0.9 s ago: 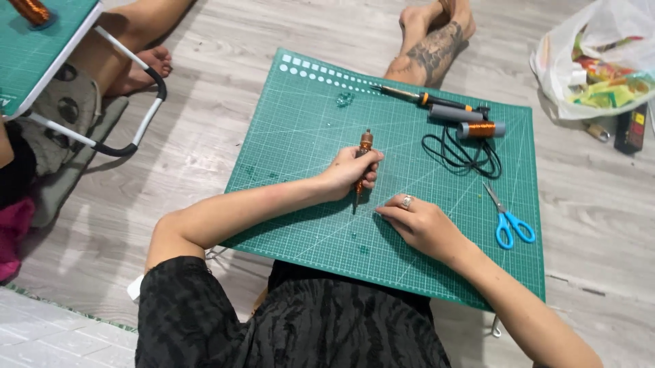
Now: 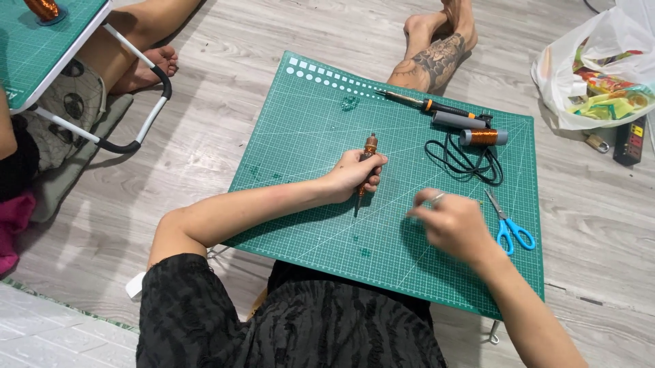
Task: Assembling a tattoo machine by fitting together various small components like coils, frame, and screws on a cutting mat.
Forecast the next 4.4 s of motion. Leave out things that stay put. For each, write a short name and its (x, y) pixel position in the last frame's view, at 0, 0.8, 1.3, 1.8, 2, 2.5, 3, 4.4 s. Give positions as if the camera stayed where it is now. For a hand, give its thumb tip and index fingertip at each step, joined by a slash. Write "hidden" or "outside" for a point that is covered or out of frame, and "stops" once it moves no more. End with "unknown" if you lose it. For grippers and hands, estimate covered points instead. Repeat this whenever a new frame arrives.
copper-wire-wrapped screwdriver-like tool: (366, 169) (348, 149) (340, 147) (353, 147) (374, 146) (385, 191) (382, 231) (394, 200)
left hand: (383, 159)/(383, 164) (369, 146)/(361, 149) (361, 145)/(352, 147) (375, 150)/(367, 156) (392, 161)/(390, 162) (405, 204)/(402, 198) (387, 236)/(389, 224) (388, 207)/(403, 214)
right hand: (431, 205)/(413, 215) (461, 229)/(459, 228) (459, 257)/(454, 253) (475, 240)/(466, 227) (478, 219)/(478, 194) (524, 208)/(530, 153) (551, 177)/(541, 182) (514, 167)/(517, 167)

